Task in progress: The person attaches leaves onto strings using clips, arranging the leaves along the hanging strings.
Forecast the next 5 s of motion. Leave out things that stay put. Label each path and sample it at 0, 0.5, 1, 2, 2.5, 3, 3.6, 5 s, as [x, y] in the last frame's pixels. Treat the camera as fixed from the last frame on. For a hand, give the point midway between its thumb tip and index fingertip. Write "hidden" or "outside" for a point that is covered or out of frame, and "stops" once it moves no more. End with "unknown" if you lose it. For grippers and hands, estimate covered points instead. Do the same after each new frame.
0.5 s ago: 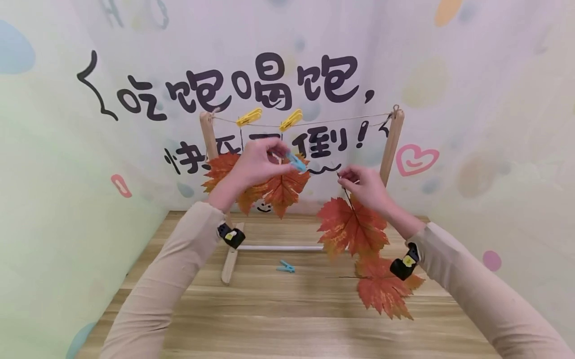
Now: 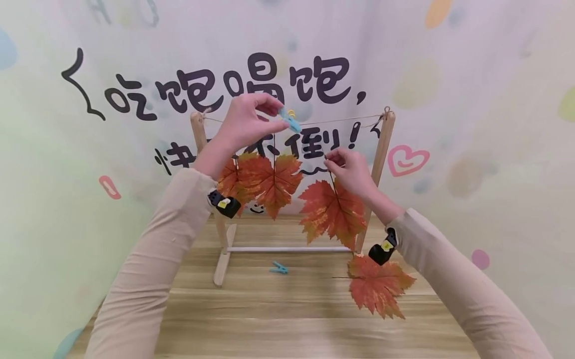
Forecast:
red-orange maple leaf: [333, 209] [320, 196] [317, 187] [317, 183] [316, 183] stops
blue clothespin: [290, 121] [300, 106] [301, 106] [306, 116] [308, 119] stops
left hand: [285, 119] [295, 102] [295, 103] [298, 110] [300, 111] [301, 112] [304, 111] [297, 109]
right hand: [324, 160] [319, 147] [314, 138] [315, 137] [314, 139] [314, 139] [313, 139] [321, 148]

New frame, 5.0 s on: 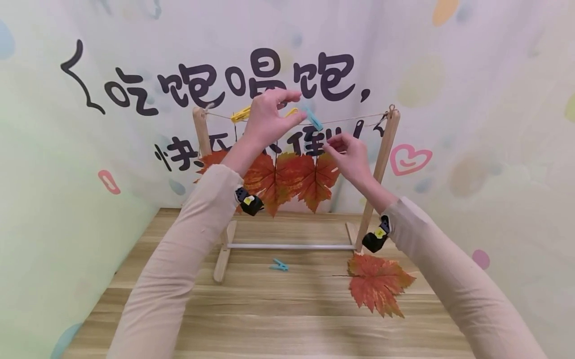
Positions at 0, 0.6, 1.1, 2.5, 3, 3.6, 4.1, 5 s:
red-orange maple leaf: [377, 282] [377, 282] [377, 282] [377, 282] [382, 279] [385, 289] [382, 297] [376, 301]
left hand: [302, 106] [302, 153] [297, 200] [292, 249] [290, 255] [286, 257] [282, 259] [277, 271]
right hand: [324, 146] [327, 194] [333, 228] [336, 274] [333, 280] [334, 282] [332, 278] [328, 280]

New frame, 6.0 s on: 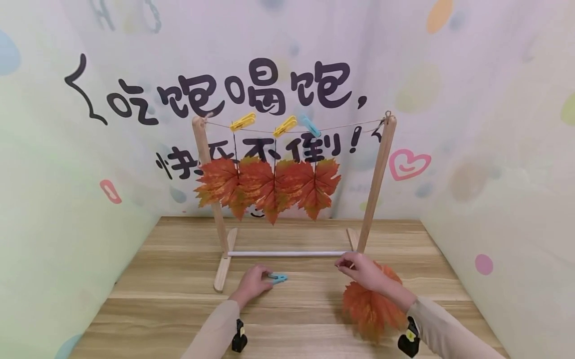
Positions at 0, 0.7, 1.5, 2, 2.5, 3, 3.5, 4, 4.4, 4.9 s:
red-orange maple leaf: [375, 303] [375, 277] [369, 250] [363, 235] [354, 218] [350, 203] [348, 191] stops
blue clothespin: [277, 278] [278, 270] [275, 241] [278, 235] [283, 209] [289, 177] [311, 136] [324, 117] [333, 117] [339, 115]
left hand: [271, 279] [275, 268] [274, 241] [276, 234] [280, 208] [286, 175] [307, 133] [322, 113] [328, 113] [335, 111]
right hand: [336, 267] [343, 237] [344, 210] [342, 194] [344, 172] [348, 155] [348, 144] stops

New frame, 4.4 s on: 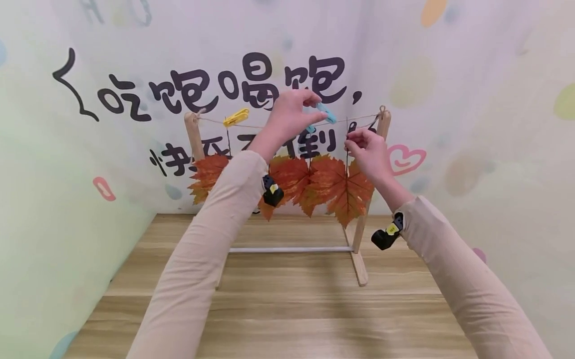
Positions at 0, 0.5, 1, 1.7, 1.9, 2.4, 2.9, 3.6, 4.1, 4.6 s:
blue clothespin: [326, 113] [333, 111] [336, 112] [339, 115] [341, 117] stops
left hand: [322, 109] [329, 106] [329, 107] [332, 108] [333, 108] [335, 108] [337, 110] [337, 110] [335, 111] [328, 105]

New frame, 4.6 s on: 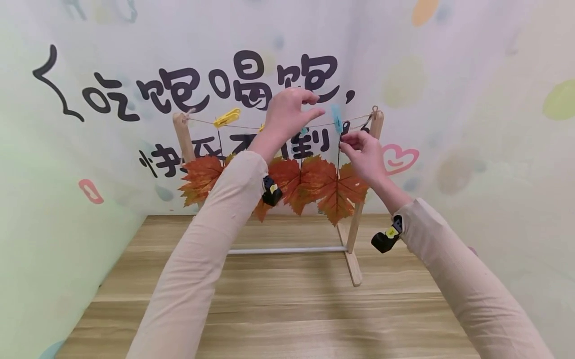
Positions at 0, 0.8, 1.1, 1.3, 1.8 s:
left hand: [320, 105] [292, 106] [273, 119] [261, 133] [234, 173]
right hand: [340, 141] [350, 151] [353, 157] [354, 165] [362, 186]

